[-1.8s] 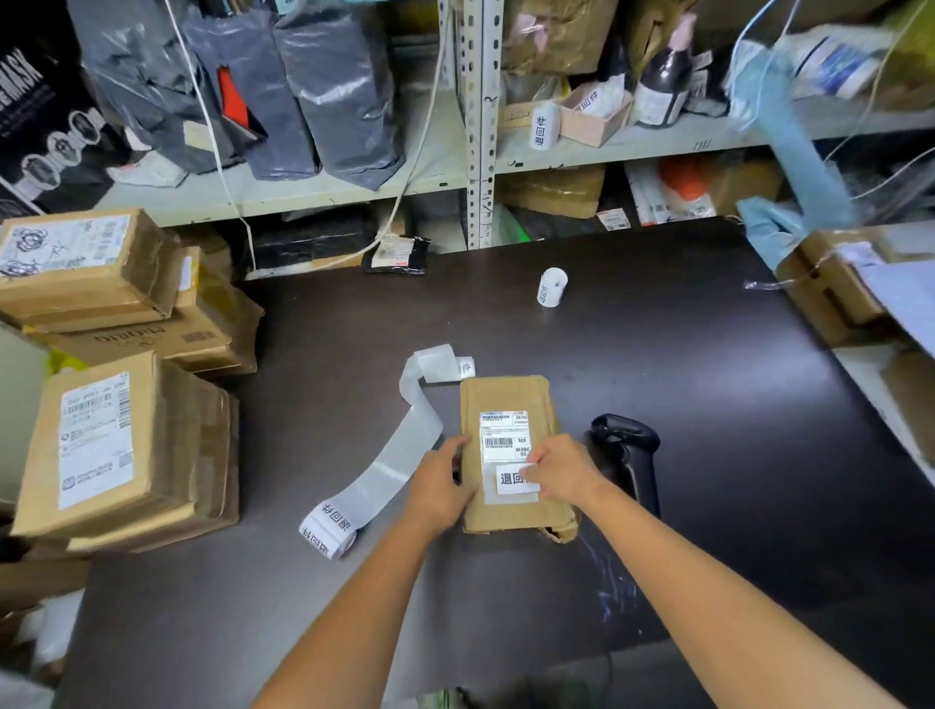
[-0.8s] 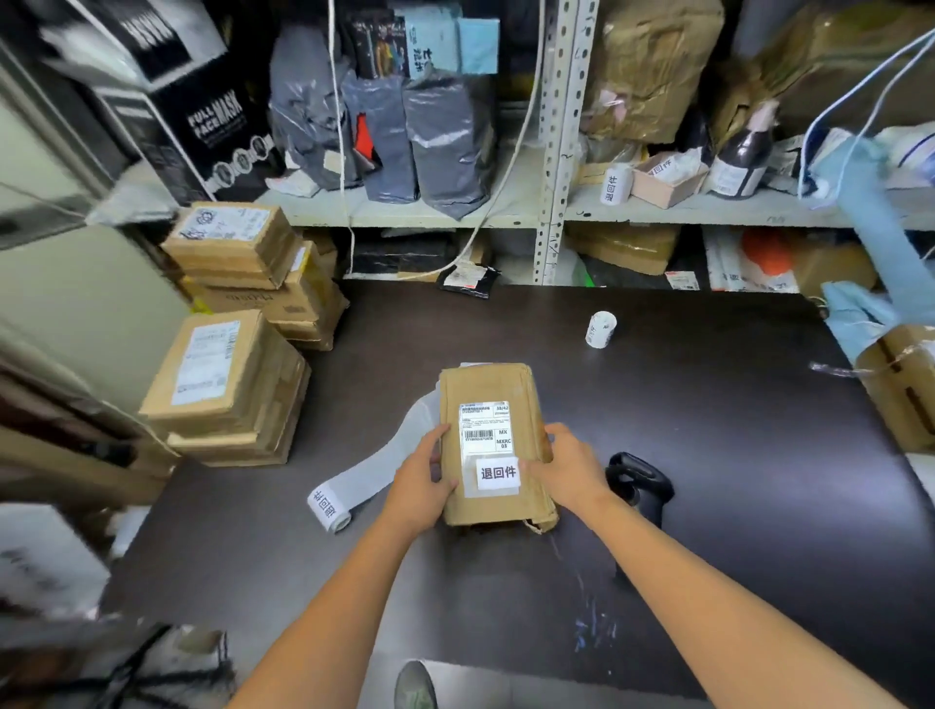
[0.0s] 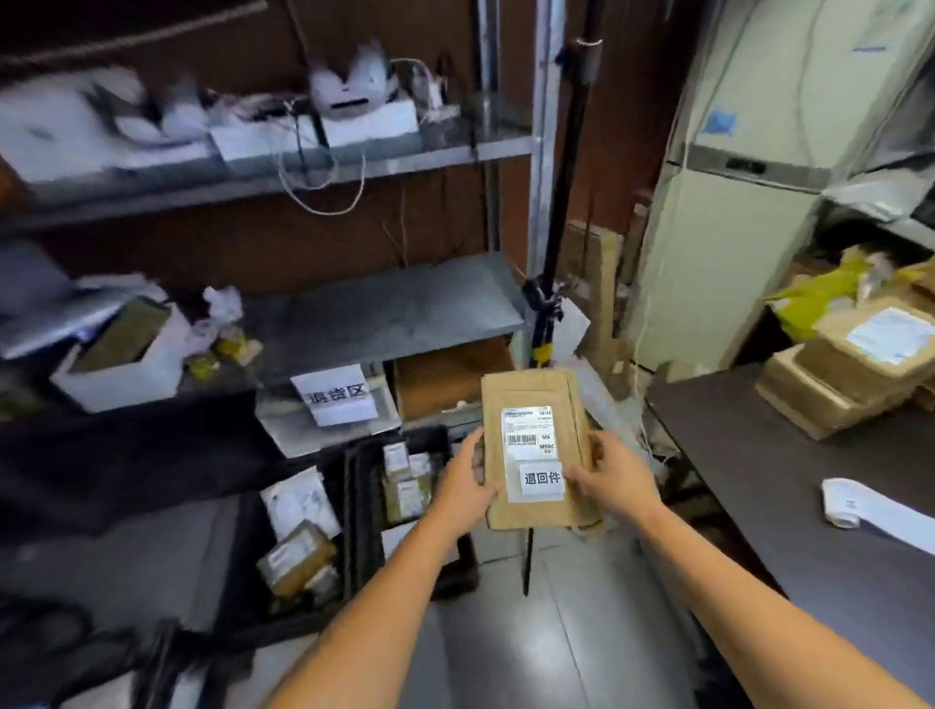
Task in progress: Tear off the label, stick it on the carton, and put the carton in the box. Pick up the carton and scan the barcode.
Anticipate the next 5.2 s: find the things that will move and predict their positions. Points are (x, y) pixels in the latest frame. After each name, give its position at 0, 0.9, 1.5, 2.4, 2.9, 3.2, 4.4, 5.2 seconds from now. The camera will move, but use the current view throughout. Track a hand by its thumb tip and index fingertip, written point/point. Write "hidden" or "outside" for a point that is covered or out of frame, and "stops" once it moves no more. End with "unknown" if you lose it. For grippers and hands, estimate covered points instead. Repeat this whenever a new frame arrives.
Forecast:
flat brown carton with torn corner: (538, 449) (380, 477) (405, 508) (391, 488) (391, 488) hidden hidden hidden
small brown carton with barcode label: (877, 346) (877, 346) (877, 346) (877, 346) (877, 346) (877, 346) (875, 343) (929, 360)
white sticker with black Chinese characters: (542, 478) (388, 497) (410, 520) (391, 500) (391, 500) hidden hidden hidden
left hand: (506, 482)/(486, 427) (359, 503)/(349, 478) (389, 525)/(383, 505) (344, 416)/(344, 406) (400, 321)/(407, 306) (534, 327)/(544, 313) (854, 326)/(841, 305) (919, 340)/(918, 314)
right hand: (560, 468)/(586, 439) (392, 478)/(404, 456) (414, 511)/(423, 494) (399, 398)/(411, 393) (467, 332)/(492, 322) (618, 353)/(648, 349) (930, 350)/outside outside

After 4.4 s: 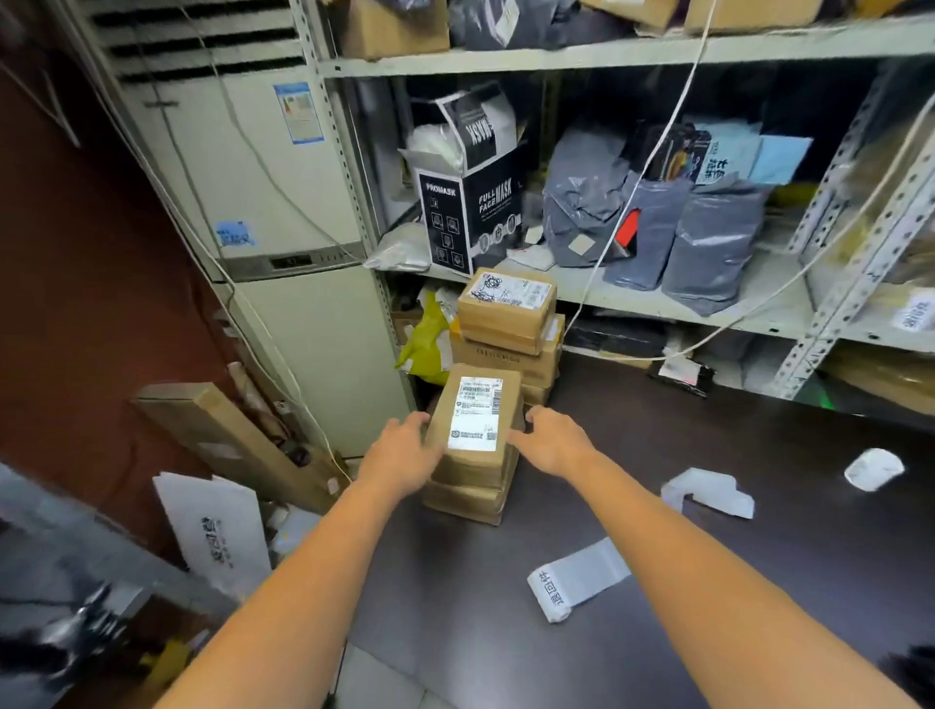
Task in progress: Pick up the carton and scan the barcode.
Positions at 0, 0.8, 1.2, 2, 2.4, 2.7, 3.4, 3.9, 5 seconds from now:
small brown carton with barcode label: (475, 421) (520, 412) (724, 493) (821, 605) (826, 605) (825, 605) (823, 605) stops
left hand: (445, 443)/(426, 416) (495, 428)/(480, 395) (697, 518)/(680, 474) (784, 618)/(772, 583) (785, 617)/(774, 581) (788, 616)/(774, 580) (786, 613)/(772, 574) stops
right hand: (507, 431)/(527, 424) (541, 415)/(551, 396) (749, 503)/(757, 486) (864, 625)/(855, 598) outside outside outside outside outside

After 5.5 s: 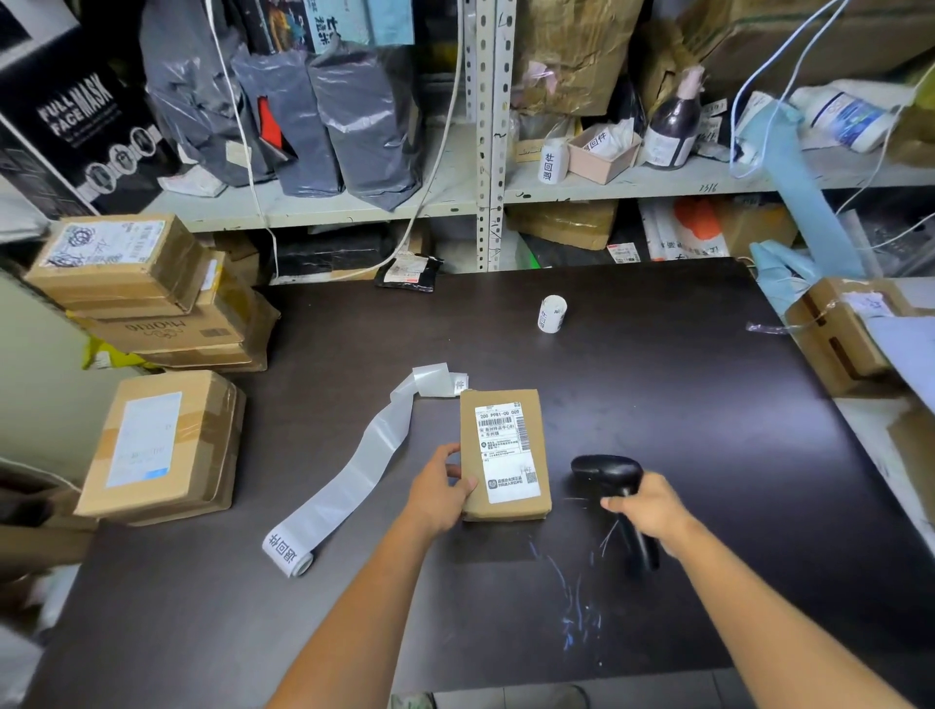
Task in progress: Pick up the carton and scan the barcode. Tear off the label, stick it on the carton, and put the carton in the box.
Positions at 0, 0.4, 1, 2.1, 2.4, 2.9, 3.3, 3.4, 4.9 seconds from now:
white label roll with trailing backing strip: (362, 468) (362, 468) (362, 468) (320, 424) (311, 431) (310, 458) (321, 453) (333, 449) (327, 545)
white sticker with black Chinese characters: hidden hidden hidden (329, 459) (330, 444) (335, 479) (385, 421) (415, 427) (522, 485)
left hand: (470, 476)/(462, 446) (469, 478)/(462, 448) (340, 472)/(339, 456) (315, 477)/(316, 472) (314, 467)/(317, 464) (320, 485)/(330, 474) (317, 469)/(313, 441) (340, 453)/(341, 427) (478, 497)/(473, 445)
right hand: (601, 510)/(613, 496) (610, 497)/(639, 477) (456, 437)/(452, 431) (350, 435)/(348, 434) (342, 418)/(350, 410) (349, 444)/(342, 459) (404, 409)/(418, 416) (429, 409)/(447, 423) (536, 474)/(538, 460)

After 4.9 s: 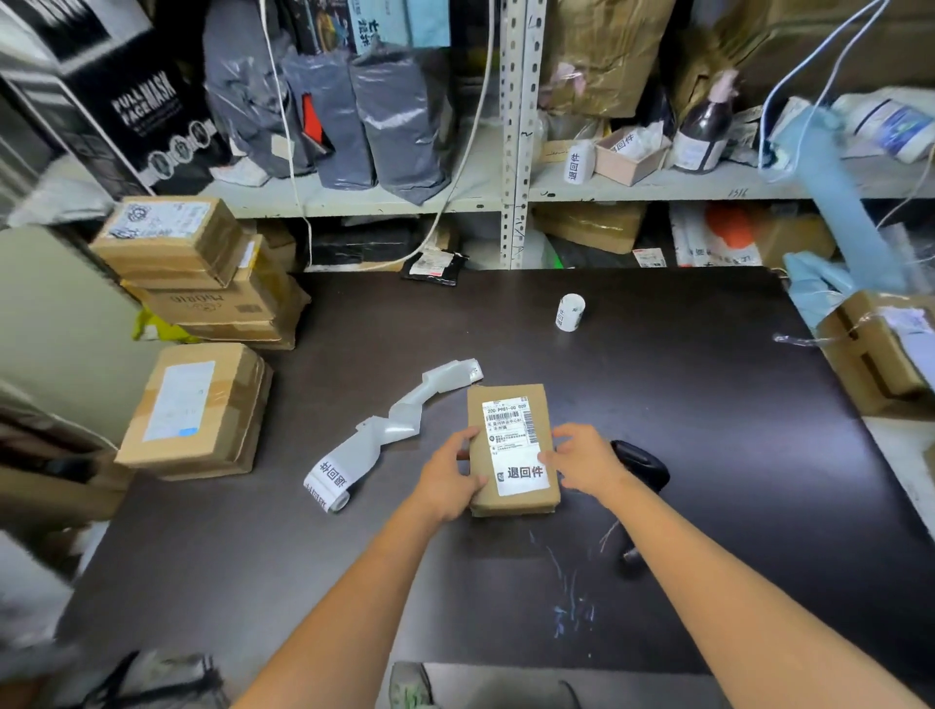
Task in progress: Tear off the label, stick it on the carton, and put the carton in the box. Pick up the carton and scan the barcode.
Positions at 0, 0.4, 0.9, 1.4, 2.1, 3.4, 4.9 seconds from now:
small brown carton with barcode label: (513, 449) (405, 493) outside outside outside outside hidden
white sticker with black Chinese characters: (524, 472) (433, 522) outside outside outside outside hidden
left hand: (480, 479)/(480, 430) (387, 559)/(350, 495) outside outside outside outside outside
right hand: (539, 463)/(543, 450) (446, 492)/(433, 469) outside outside outside outside outside/(196, 671)

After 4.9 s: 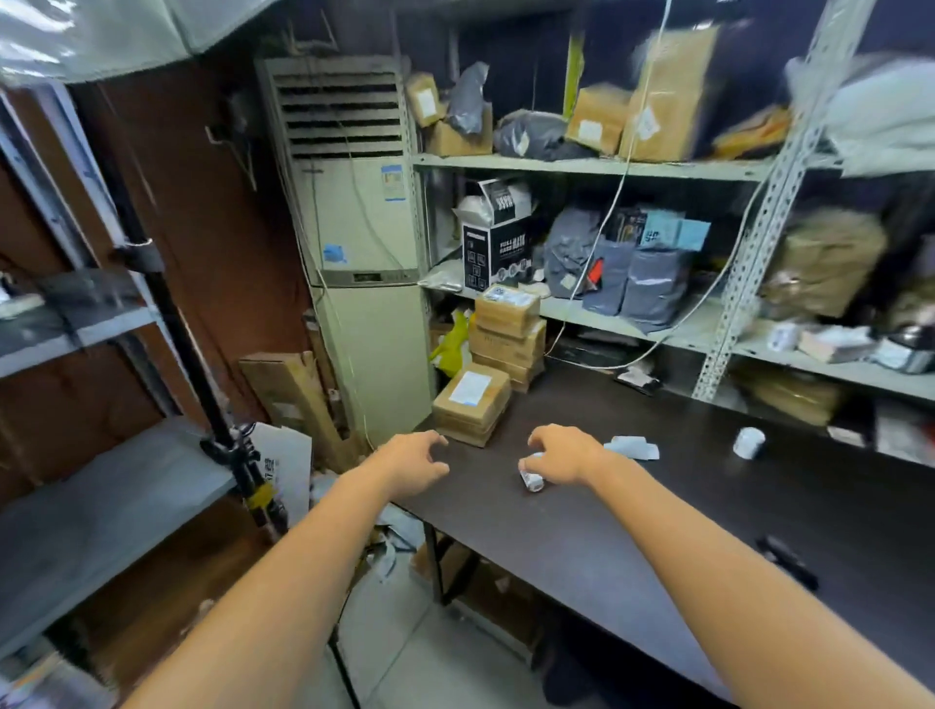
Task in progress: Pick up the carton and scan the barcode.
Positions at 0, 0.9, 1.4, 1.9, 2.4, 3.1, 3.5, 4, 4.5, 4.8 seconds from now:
taped brown carton with white and blue label: (472, 401) (472, 401) (475, 398) (541, 394) (665, 484) (693, 501) (693, 497) (692, 497) (710, 490) (716, 489)
black barcode scanner: (789, 563) (789, 563) (789, 563) (789, 563) (789, 563) (780, 575) (784, 580) (794, 526) (765, 495) (771, 484)
left hand: (450, 464)/(446, 444) (450, 395)/(446, 382) (455, 402)/(456, 382) (522, 403)/(517, 376) (649, 493)/(643, 461) (669, 509)/(672, 472) (673, 509)/(677, 472) (669, 506)/(669, 469) (687, 511)/(677, 467) (694, 509)/(681, 462)
right hand: (520, 463)/(530, 445) (494, 393)/(504, 396) (480, 407)/(492, 398) (550, 411)/(560, 394) (687, 505)/(694, 489) (780, 547)/(804, 559) (773, 574)/(812, 589) (779, 526)/(794, 528) (747, 483)/(755, 505) (755, 474)/(760, 494)

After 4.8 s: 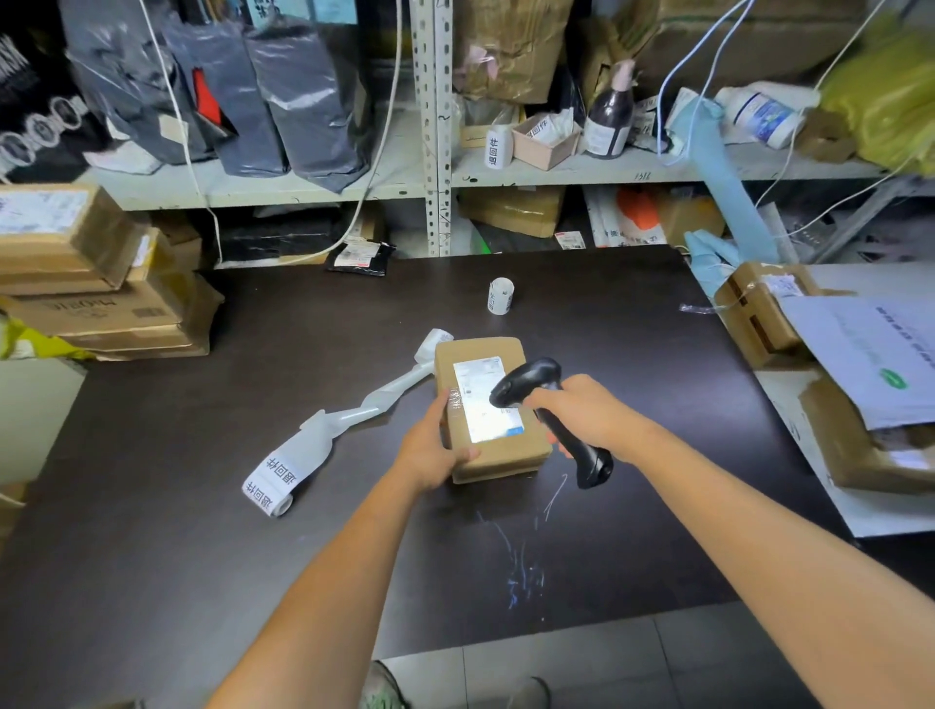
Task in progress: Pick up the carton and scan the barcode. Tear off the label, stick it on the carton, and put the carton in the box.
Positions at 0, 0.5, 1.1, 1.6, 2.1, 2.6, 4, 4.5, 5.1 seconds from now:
black barcode scanner: (552, 411) (558, 399) (574, 400) (595, 459) stops
white label roll with trailing backing strip: (330, 424) (330, 424) (330, 424) (330, 424) (330, 424) (330, 424) (308, 443) (300, 430) (354, 404)
white sticker with black Chinese characters: hidden hidden hidden hidden hidden hidden (285, 482) (286, 474) (400, 382)
left hand: (478, 451)/(444, 388) (480, 448)/(447, 384) (481, 448)/(447, 384) (479, 447)/(449, 384) (478, 447)/(447, 386) (449, 437)/(430, 392) (274, 483)/(275, 475) (268, 475)/(284, 461) (330, 422)/(334, 402)
right hand: (531, 399)/(544, 423) (532, 386)/(548, 412) (550, 385)/(565, 411) (577, 456)/(586, 456) (582, 451)/(605, 451) (561, 399)/(564, 396) (300, 457)/(290, 463) (292, 453)/(297, 468) (414, 365)/(429, 385)

